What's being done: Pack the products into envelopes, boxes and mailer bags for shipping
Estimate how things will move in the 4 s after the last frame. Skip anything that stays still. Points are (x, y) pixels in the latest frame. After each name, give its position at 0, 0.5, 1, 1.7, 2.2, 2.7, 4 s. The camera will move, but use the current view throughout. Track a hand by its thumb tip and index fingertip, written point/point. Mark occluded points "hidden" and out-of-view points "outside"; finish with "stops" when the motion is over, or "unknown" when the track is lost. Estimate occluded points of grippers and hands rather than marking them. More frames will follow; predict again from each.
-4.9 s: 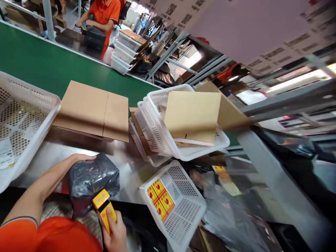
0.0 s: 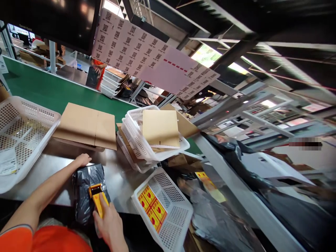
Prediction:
black plastic-wrapped parcel: (89, 190) (93, 189) (91, 187) (91, 168) (95, 170) (106, 187) (79, 174)
yellow tape dispenser: (99, 201) (99, 237) (107, 206) (103, 187) (103, 196) hidden (98, 219)
left hand: (94, 160)/(90, 162) (101, 166)/(94, 170) (92, 162)/(88, 166) (87, 187)/(83, 157) (92, 188)/(87, 159) (101, 210)/(93, 174) (74, 150)/(68, 152)
right hand: (98, 210)/(100, 191) outside/(100, 234) (108, 220)/(107, 200) (106, 196)/(102, 182) (104, 203)/(105, 189) unknown

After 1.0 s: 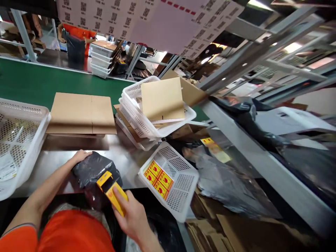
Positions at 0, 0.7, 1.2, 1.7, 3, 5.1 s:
black plastic-wrapped parcel: (96, 176) (92, 159) (96, 160) (110, 175) (81, 166) (88, 164)
yellow tape dispenser: (113, 193) (107, 176) (109, 183) hidden (107, 204) (124, 167)
left hand: (93, 152)/(91, 157) (91, 178)/(81, 150) (95, 179)/(86, 152) (108, 197)/(95, 165) (72, 144)/(68, 147) (49, 163)/(61, 170)
right hand: (116, 205)/(112, 187) (110, 185)/(105, 172) (111, 189)/(109, 176) unknown

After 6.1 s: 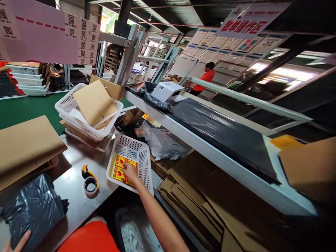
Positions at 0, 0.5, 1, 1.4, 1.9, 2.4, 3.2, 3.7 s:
sheet of yellow-red fragile stickers: (125, 171) (125, 174) (130, 162) (128, 168) (128, 171) (127, 173) (127, 177) (121, 177)
right hand: (121, 168)/(120, 166) (119, 159)/(120, 157) (136, 152)/(135, 154) (143, 163)/(137, 162) unknown

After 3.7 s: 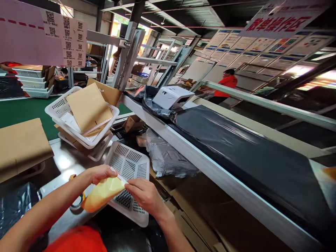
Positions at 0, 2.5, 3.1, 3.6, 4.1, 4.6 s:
sheet of yellow-red fragile stickers: (104, 193) (5, 196) stops
single fragile sticker: hidden outside (14, 196) (13, 196) (5, 201) (5, 202)
left hand: (120, 177)/(120, 181) outside (15, 204)/(13, 216) (15, 203)/(16, 213) (0, 222)/(0, 228) outside
right hand: (130, 186)/(125, 186) (17, 191)/(16, 186) (33, 183)/(31, 179) (32, 183)/(30, 183) (19, 194)/(15, 192) (15, 199)/(20, 184)

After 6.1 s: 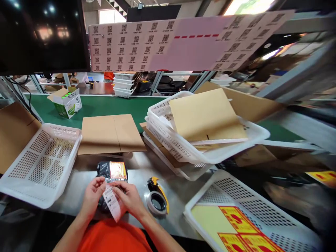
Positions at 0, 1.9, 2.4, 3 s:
white shipping label: (112, 202) (119, 223) (120, 198) (119, 197)
right hand: (112, 188)/(110, 186) (135, 225)/(131, 232) (123, 187)/(126, 184) (123, 191)/(120, 183)

